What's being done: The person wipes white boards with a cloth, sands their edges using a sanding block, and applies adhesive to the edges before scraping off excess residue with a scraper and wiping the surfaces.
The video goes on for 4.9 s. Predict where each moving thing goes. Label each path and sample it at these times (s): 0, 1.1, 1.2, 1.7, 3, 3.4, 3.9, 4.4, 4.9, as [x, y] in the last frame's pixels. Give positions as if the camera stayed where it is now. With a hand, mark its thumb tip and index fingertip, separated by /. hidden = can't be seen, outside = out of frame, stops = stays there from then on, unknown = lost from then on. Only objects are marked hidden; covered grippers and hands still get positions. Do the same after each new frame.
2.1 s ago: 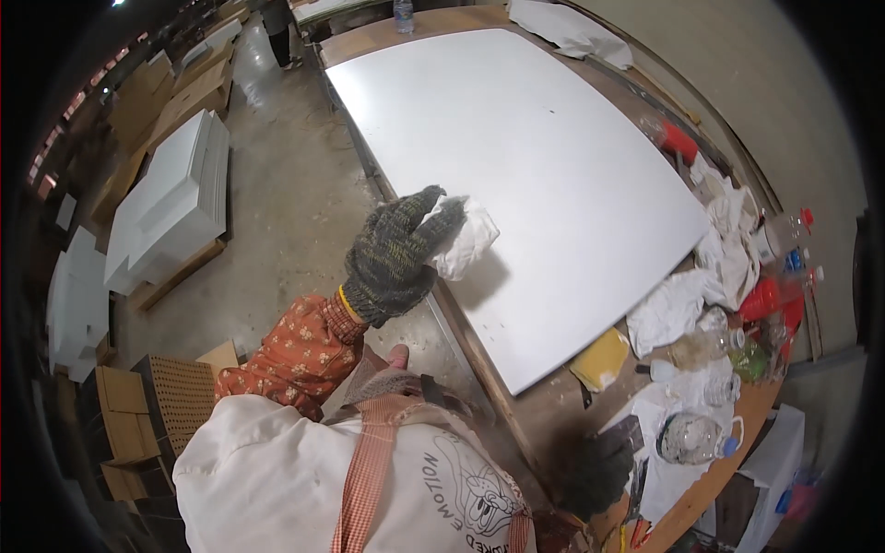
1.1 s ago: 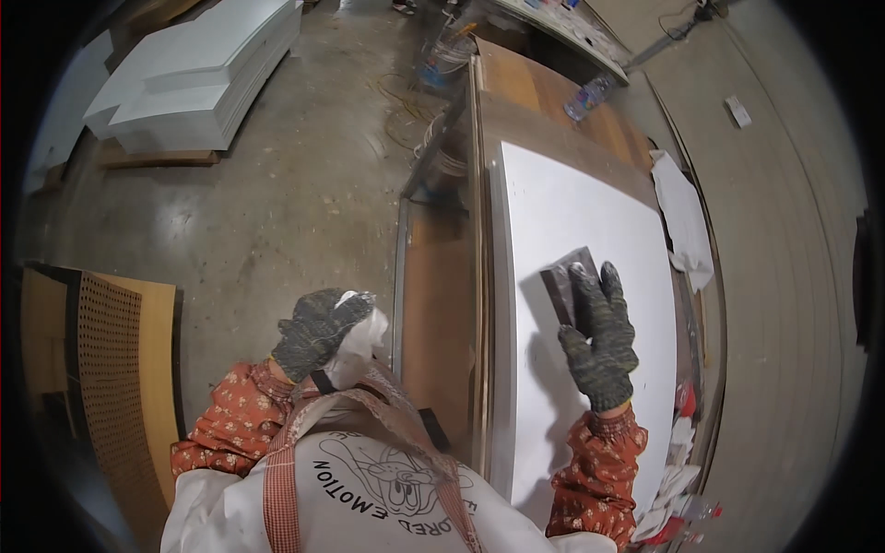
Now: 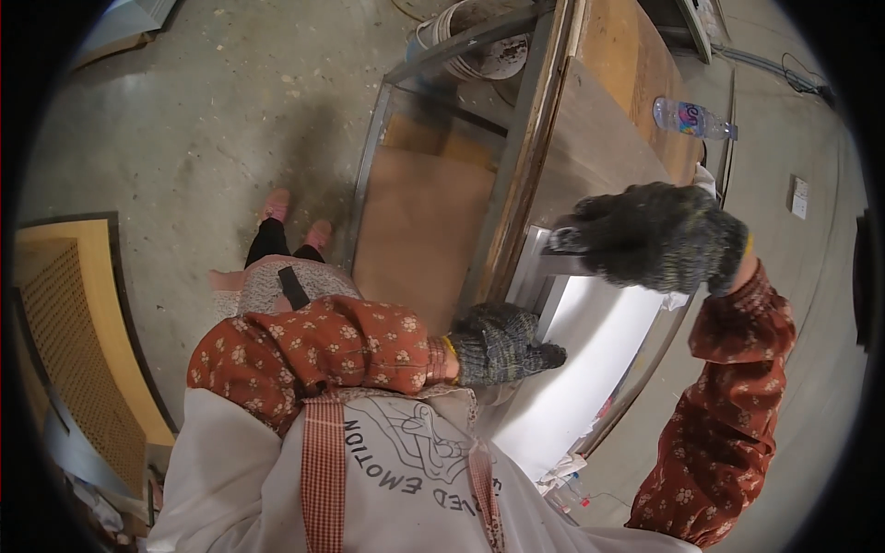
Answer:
crumpled white cloth: [487, 395] [491, 398] [494, 396] [494, 397] [493, 393] [504, 394] [458, 302] [512, 107] [638, 272]
dark sanding block: [567, 252] [576, 281] [588, 304] [581, 273] [548, 270] [569, 259] [680, 277] [609, 459] [546, 516]
left hand: [558, 357]/[506, 346] [554, 367]/[516, 356] [552, 368]/[511, 356] [553, 369]/[512, 354] [550, 352]/[550, 341] [547, 365]/[521, 348] [515, 300]/[483, 285] [543, 146]/[547, 150] [660, 348]/[690, 335]
right hand: [600, 260]/[582, 237] [588, 330]/[603, 277] [595, 342]/[602, 295] [604, 312]/[594, 270] [583, 300]/[573, 264] [585, 281]/[579, 250] [682, 309]/[690, 273] [588, 469]/[605, 461] [533, 515]/[544, 518]

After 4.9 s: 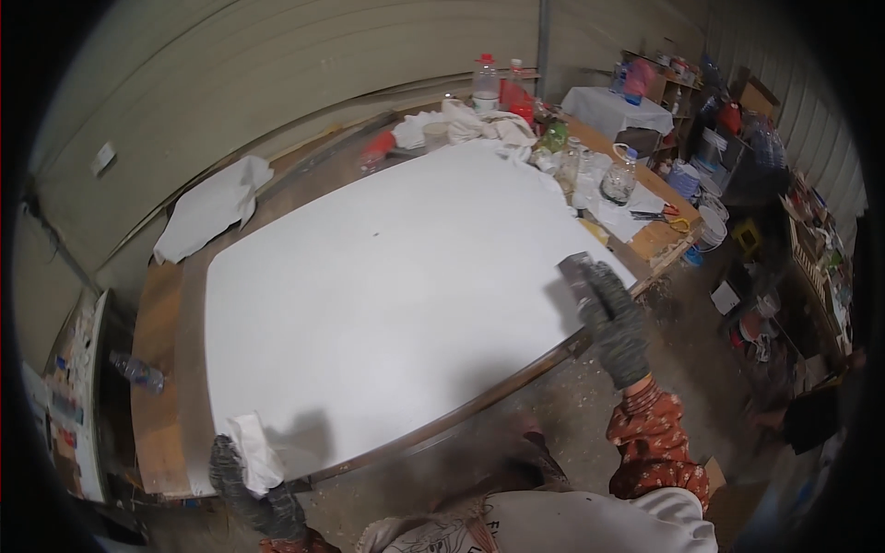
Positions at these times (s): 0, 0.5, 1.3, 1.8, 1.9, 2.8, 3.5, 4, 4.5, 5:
crumpled white cloth: [254, 451] [509, 250] [501, 227] [499, 215] [507, 214] stops
dark sanding block: [578, 279] [607, 229] [615, 239] stops
thin metal scraper blade: hidden hidden [579, 145] [612, 175] [606, 188] [590, 211] [617, 239] [622, 243] [620, 241] [637, 224]
left hand: [264, 469]/[223, 448] [550, 226]/[540, 197] [552, 222]/[548, 194] [575, 203]/[567, 175] [593, 211]/[588, 195] [601, 244]/[596, 222] [603, 283]/[599, 283] [580, 223]/[574, 221] [581, 230]/[569, 228] [592, 220]/[592, 209]
right hand: [584, 303]/[584, 270] [614, 243]/[610, 223] [592, 131]/[590, 130] [635, 174]/[627, 172] [633, 192]/[624, 188] [619, 236]/[615, 219] [621, 247]/[612, 240] [620, 251]/[616, 240] [614, 261]/[622, 235] [651, 233]/[642, 221]

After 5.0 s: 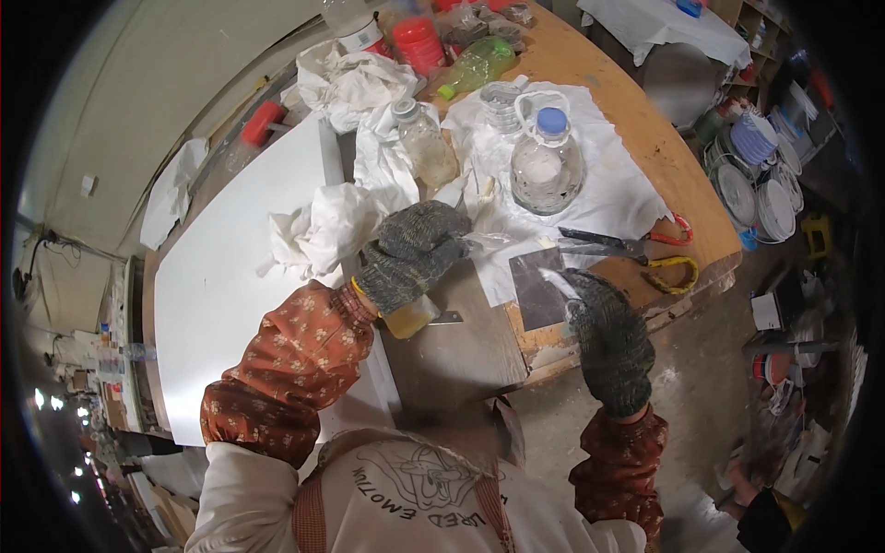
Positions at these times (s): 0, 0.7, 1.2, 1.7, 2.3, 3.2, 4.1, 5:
thin metal scraper blade: [559, 282] [493, 334] [485, 335] [484, 334] [472, 339] [479, 331] hidden [284, 256]
small clear plastic bag of filler: [483, 242] [484, 337] [480, 335] [480, 332] [465, 334] [469, 331] [437, 314] [297, 298]
left hand: [459, 248]/[465, 225] [451, 332]/[461, 314] [462, 341]/[476, 317] [460, 337]/[477, 313] [459, 342]/[477, 315] [461, 350]/[477, 301] [425, 321]/[437, 261] [298, 304]/[262, 257]
right hand: [583, 313]/[578, 279] [527, 357]/[516, 332] [517, 357]/[507, 331] [518, 363]/[508, 333] [512, 378]/[499, 344] [506, 365]/[500, 329] [505, 301]/[486, 263] [318, 280]/[296, 273]

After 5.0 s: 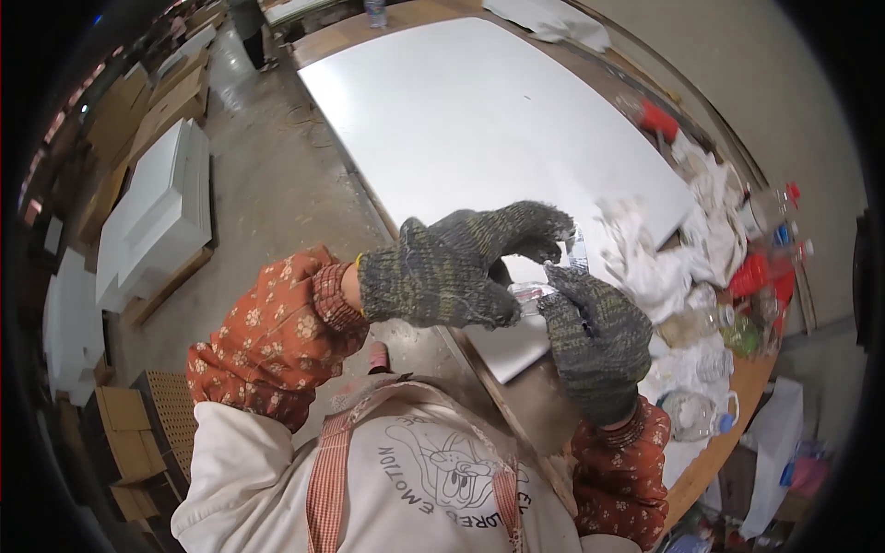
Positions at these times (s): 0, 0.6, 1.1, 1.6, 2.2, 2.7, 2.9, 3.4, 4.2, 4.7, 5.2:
thin metal scraper blade: [577, 253] [419, 144] [393, 92] [424, 85] [475, 84] [488, 69] [489, 65] [508, 50] [499, 91] [506, 93] [511, 93]
small clear plastic bag of filler: [528, 296] [406, 192] [398, 128] [417, 113] [457, 114] [469, 100] [473, 109] [477, 110] [481, 107] [491, 110] [497, 110]
left hand: [526, 314]/[571, 221] [408, 203]/[397, 149] [407, 152]/[399, 120] [407, 134]/[414, 135] [446, 126]/[461, 116] [456, 119]/[469, 100] [452, 135]/[461, 118] [461, 110]/[477, 103] [468, 106]/[487, 100] [473, 107]/[488, 108] [490, 109]/[509, 110]
right hand: [556, 316]/[559, 282] [429, 185]/[421, 172] [414, 98]/[406, 101] [438, 93]/[430, 93] [472, 105]/[472, 98] [485, 90]/[482, 83] [486, 88]/[484, 78] [508, 74]/[506, 55] [520, 108]/[512, 83] [517, 113]/[514, 90] [509, 121]/[521, 90]

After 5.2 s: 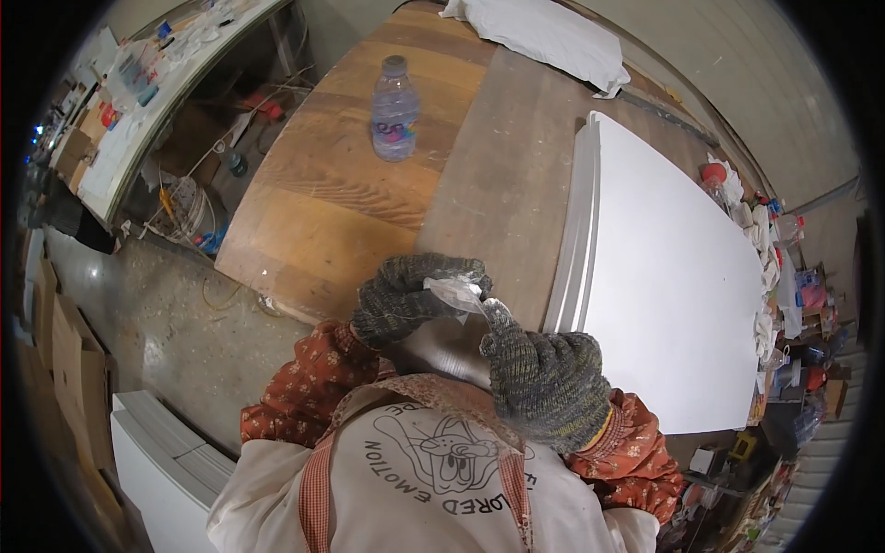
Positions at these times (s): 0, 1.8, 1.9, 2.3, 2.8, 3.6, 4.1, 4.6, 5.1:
thin metal scraper blade: [483, 308] [536, 341] [538, 342] [524, 333] [535, 348] [520, 474] [550, 460] [554, 461] [551, 452]
small clear plastic bag of filler: [455, 293] [493, 322] [494, 322] [495, 326] [484, 323] [502, 421] [527, 429] [531, 424] [530, 420]
left hand: [449, 304]/[467, 278] [480, 314]/[501, 296] [480, 315]/[500, 296] [482, 323]/[500, 301] [484, 337]/[503, 315] [487, 425]/[515, 425] [506, 438]/[531, 446] [514, 444]/[534, 434] [508, 439]/[533, 430]
right hand: [493, 369]/[501, 312] [560, 384]/[552, 333] [562, 386]/[553, 335] [548, 381]/[538, 338] [565, 381]/[554, 355] [515, 502]/[518, 478] [511, 486]/[542, 471] [532, 488]/[552, 477] [527, 476]/[545, 470]

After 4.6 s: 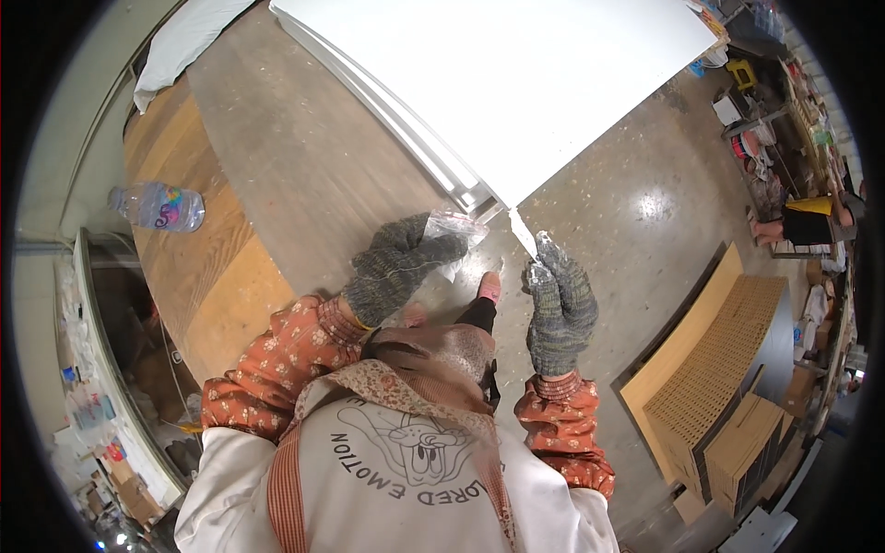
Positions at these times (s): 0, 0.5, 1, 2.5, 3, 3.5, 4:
thin metal scraper blade: [524, 235] [515, 232] [524, 240] [522, 227] [520, 230] [517, 218] [517, 216]
left hand: [462, 261]/[471, 236] [451, 263]/[463, 235] [457, 247]/[466, 225] [442, 279]/[455, 223] [438, 258]/[453, 218] [449, 256]/[454, 228] [443, 274]/[455, 233]
right hand: [537, 275]/[542, 249] [525, 271]/[527, 250] [525, 278]/[534, 253] [535, 249]/[530, 227] [537, 264]/[536, 239] [521, 254]/[531, 239] [524, 251]/[538, 236]

